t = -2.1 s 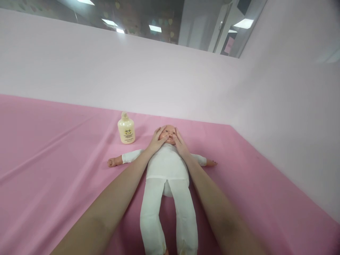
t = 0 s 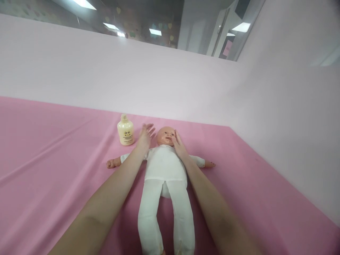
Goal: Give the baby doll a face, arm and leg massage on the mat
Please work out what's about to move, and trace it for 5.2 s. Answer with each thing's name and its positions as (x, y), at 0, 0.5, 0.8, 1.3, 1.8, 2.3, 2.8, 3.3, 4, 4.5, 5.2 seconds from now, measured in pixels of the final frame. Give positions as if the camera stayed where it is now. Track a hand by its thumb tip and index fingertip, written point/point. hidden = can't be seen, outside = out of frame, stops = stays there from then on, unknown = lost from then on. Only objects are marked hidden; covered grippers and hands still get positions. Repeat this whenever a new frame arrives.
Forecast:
baby doll in white outfit: (165, 173) (166, 174) (167, 174) (166, 179) (165, 182) (166, 184) (163, 183) (159, 194) (158, 190) (163, 184) (162, 185)
left hand: (143, 123)/(151, 125) (123, 116)/(130, 117) (153, 113)/(160, 114) (172, 153)/(172, 140) (165, 166)/(161, 153) (167, 187)/(167, 164) (162, 171)/(167, 159) (167, 194)/(180, 188) (161, 180)/(172, 171) (155, 169)/(164, 163) (150, 166)/(153, 157)
right hand: (174, 137)/(177, 130) (176, 137)/(178, 130) (177, 137)/(178, 127) (165, 157)/(166, 140) (167, 178)/(168, 161) (166, 162)/(167, 148) (167, 171)/(176, 159) (154, 191)/(153, 173) (156, 179)/(153, 164) (175, 168)/(177, 158) (151, 177)/(148, 165)

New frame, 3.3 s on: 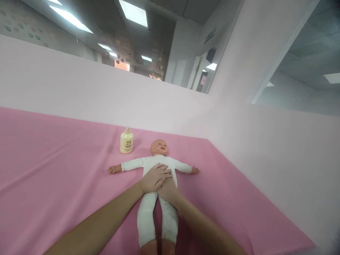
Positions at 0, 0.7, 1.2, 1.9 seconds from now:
left hand: (165, 179)/(173, 176) (160, 173)/(167, 167) (155, 167)/(160, 163) (150, 166)/(151, 160)
right hand: (155, 181)/(153, 170) (157, 171)/(154, 162) (168, 166)/(169, 160) (152, 172)/(149, 164)

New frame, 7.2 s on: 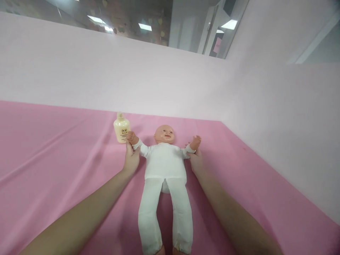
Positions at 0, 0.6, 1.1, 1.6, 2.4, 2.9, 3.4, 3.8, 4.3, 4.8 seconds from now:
left hand: (140, 146)/(133, 135) (148, 154)/(155, 145) unknown
right hand: (188, 152)/(189, 143) (182, 156)/(177, 149) (190, 152)/(191, 146) (188, 153)/(188, 145) (186, 153)/(186, 146) (190, 151)/(194, 143) (184, 155)/(180, 148) (184, 157)/(177, 146) (192, 147)/(203, 140) (190, 148)/(196, 138)

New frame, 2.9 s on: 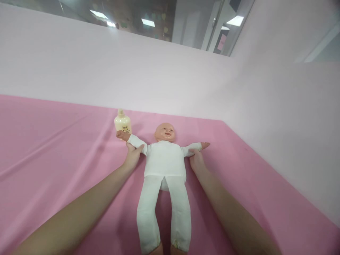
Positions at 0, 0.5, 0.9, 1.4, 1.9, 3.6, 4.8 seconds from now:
left hand: (142, 144)/(135, 139) (150, 151)/(156, 141) (148, 153)/(157, 142) (143, 143)/(135, 134) (148, 145)/(145, 134) (139, 145)/(136, 136) (146, 148)/(146, 139)
right hand: (191, 150)/(195, 142) (185, 154)/(181, 146) (184, 155)/(178, 145) (193, 146)/(204, 139) (190, 146)/(197, 137) (192, 147)/(198, 138) (187, 151)/(186, 145)

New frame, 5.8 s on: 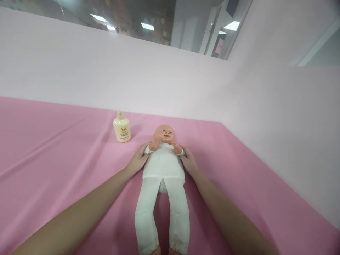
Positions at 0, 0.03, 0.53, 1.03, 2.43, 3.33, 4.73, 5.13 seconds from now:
left hand: (149, 152)/(152, 142) (149, 152)/(152, 142) (149, 150)/(149, 141) (148, 148)/(140, 136) (148, 149)/(144, 137) (148, 150)/(145, 137) (145, 148)/(144, 142) (146, 149)/(144, 143)

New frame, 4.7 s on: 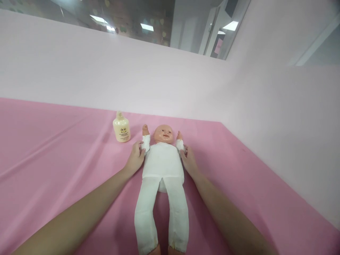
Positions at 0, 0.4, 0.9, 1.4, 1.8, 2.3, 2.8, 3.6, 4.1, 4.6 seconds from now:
left hand: (145, 148)/(143, 142) (145, 149)/(144, 143) (146, 150)/(145, 143) (146, 150)/(145, 143) (146, 150)/(145, 142) (146, 151)/(144, 142) (146, 151)/(145, 142) (151, 154)/(150, 151) (152, 155)/(147, 153) (145, 151)/(142, 146)
right hand: (183, 150)/(183, 145) (183, 150)/(183, 145) (182, 151)/(183, 144) (182, 151)/(184, 143) (182, 151)/(184, 143) (182, 151)/(184, 143) (182, 152)/(184, 143) (182, 155)/(182, 151) (183, 156)/(186, 156) (184, 154)/(185, 153)

